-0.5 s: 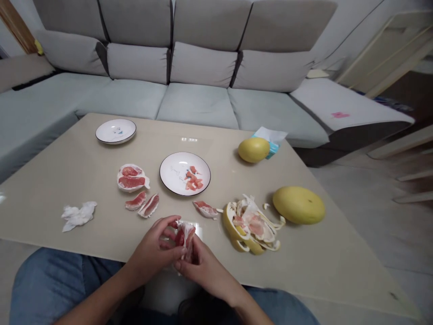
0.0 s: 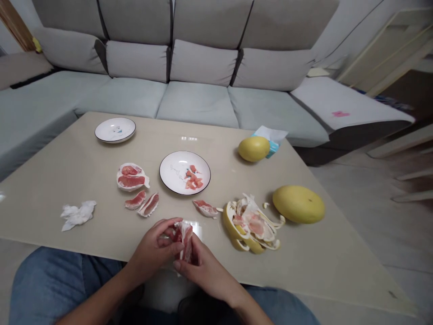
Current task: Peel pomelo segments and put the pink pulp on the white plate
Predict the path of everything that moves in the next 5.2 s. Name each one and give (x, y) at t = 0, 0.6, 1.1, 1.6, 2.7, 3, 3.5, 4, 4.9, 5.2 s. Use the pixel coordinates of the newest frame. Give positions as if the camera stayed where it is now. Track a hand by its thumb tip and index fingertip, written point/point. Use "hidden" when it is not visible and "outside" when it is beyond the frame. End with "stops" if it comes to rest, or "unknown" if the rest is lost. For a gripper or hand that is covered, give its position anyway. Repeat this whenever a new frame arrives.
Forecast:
pomelo segment with white membrane: (183, 242) (181, 242) (187, 240) (182, 238) (181, 249) (180, 254) (181, 252) (183, 250) (180, 234) (177, 234)
left hand: (183, 243)/(181, 220) (178, 241)/(175, 216) (178, 238)/(185, 236) (185, 243)/(186, 231) (180, 235)/(188, 238) (180, 237)/(188, 240) (180, 235)/(184, 235) (181, 209)/(184, 211) (187, 241)/(182, 221) (183, 241)/(181, 221)

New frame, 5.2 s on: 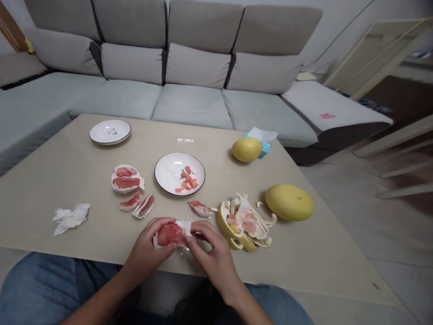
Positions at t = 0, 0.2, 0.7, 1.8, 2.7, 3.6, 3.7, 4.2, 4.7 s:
pomelo segment with white membrane: (171, 235) (171, 235) (170, 237) (160, 241) (174, 245) (170, 249) (171, 248) (173, 254) (177, 263)
left hand: (177, 241)/(176, 221) (175, 241)/(173, 219) (177, 237)/(175, 227) (164, 236)/(178, 222) (169, 252)/(186, 228) (166, 261)/(184, 243) (164, 259)/(184, 240) (164, 264)/(185, 249) (185, 264)/(191, 254)
right hand: (189, 236)/(187, 233) (191, 236)/(190, 243) (189, 235)/(187, 242) (214, 219)/(210, 221) (192, 247)/(186, 232) (189, 249)/(190, 248) (189, 250)/(190, 249) (192, 255)/(193, 268) (201, 247)/(200, 259)

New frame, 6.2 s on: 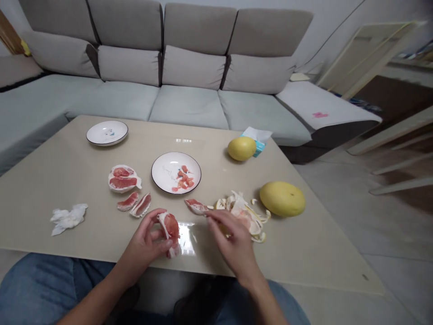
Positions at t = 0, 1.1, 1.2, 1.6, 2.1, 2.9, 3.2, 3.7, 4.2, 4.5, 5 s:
pomelo segment with white membrane: (169, 230) (178, 234) (178, 233) (157, 226) (163, 225) (170, 234) stops
left hand: (173, 239)/(165, 211) (181, 237)/(173, 212) (180, 237)/(173, 212) (161, 229)/(155, 209) (165, 229)/(158, 209) (172, 236)/(167, 216) (173, 239)/(167, 218) (172, 238)/(169, 219) (171, 240)/(169, 219) (171, 237)/(168, 220) (168, 235)/(166, 218)
right hand: (213, 222)/(206, 216) (202, 217)/(200, 225) (197, 200)/(194, 207) (194, 177)/(192, 183) (243, 210)/(243, 215) (171, 243)/(173, 223) (176, 240)/(172, 222) (173, 245)/(170, 229) (175, 246)/(170, 234) (173, 247)/(170, 238) (170, 244)/(169, 231)

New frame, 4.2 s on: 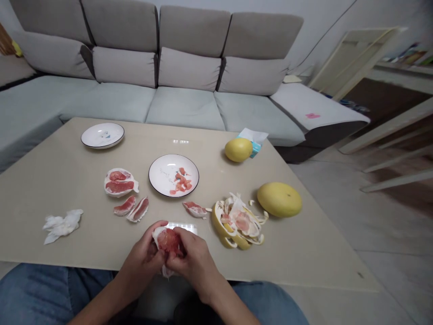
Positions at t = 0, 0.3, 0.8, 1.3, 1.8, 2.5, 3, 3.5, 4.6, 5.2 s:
pomelo segment with white membrane: (167, 244) (166, 244) (166, 242) (166, 244) (156, 243) (165, 231) (164, 234) stops
chunk of pink pomelo pulp: hidden hidden hidden (180, 241) (186, 232) (188, 227) (179, 233) (179, 190) stops
left hand: (169, 246)/(167, 224) (169, 244)/(166, 225) (166, 241)/(164, 222) (170, 242)/(169, 224) (163, 243)/(163, 223) (168, 233)/(171, 221) (180, 241)/(180, 220) (181, 194)/(183, 192) (177, 191)/(187, 186) (179, 187)/(181, 185)
right hand: (173, 252)/(169, 240) (172, 253)/(168, 244) (168, 250)/(167, 237) (173, 246)/(169, 241) (178, 234)/(174, 233) (184, 229)/(182, 228) (178, 244)/(176, 222) (183, 195)/(183, 190) (186, 188)/(179, 186) (225, 188)/(223, 192)

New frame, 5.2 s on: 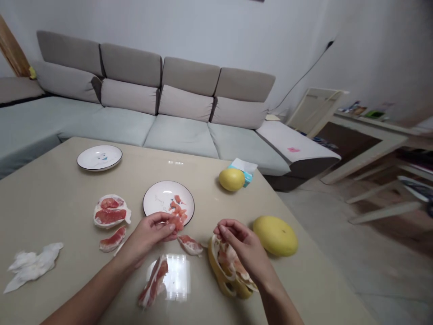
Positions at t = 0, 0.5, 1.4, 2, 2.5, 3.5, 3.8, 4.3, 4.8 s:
chunk of pink pomelo pulp: (174, 223) (177, 223) (167, 222) (178, 223) (175, 226) (166, 215) (167, 214) (167, 219) (167, 222)
left hand: (176, 223)/(177, 219) (180, 226)/(178, 220) (170, 222)/(169, 218) (178, 229)/(177, 223) (175, 228)/(174, 224) (166, 214)/(167, 209) (166, 215)/(166, 211) (159, 209)/(163, 209) (159, 241)/(166, 239)
right hand: (222, 226)/(220, 229) (208, 231)/(205, 215) (187, 214)/(185, 213) (182, 229)/(181, 223) (179, 227)/(178, 227) (168, 211)/(166, 209) (168, 213)/(166, 213) (173, 215)/(167, 214) (180, 238)/(178, 242)

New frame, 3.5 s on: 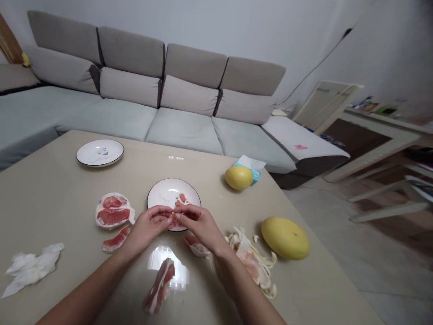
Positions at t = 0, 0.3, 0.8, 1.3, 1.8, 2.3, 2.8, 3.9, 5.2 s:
pomelo segment with white membrane: (160, 285) (160, 285) (160, 285) (160, 285) (160, 285) (160, 285) (160, 285) (174, 285) (176, 279)
left hand: (173, 217)/(173, 211) (174, 218)/(173, 213) (166, 211)/(169, 211) (166, 245)/(173, 243) (156, 273)/(162, 257) (172, 217)/(176, 211) (182, 203)/(182, 196) (172, 304)/(188, 273) (177, 293)/(183, 267)
right hand: (176, 214)/(173, 211) (176, 216)/(173, 215) (179, 216)/(172, 214) (186, 240)/(184, 244) (209, 242)/(206, 243) (220, 242)/(216, 242) (222, 247)/(217, 248) (173, 289)/(178, 255) (178, 287)/(184, 255)

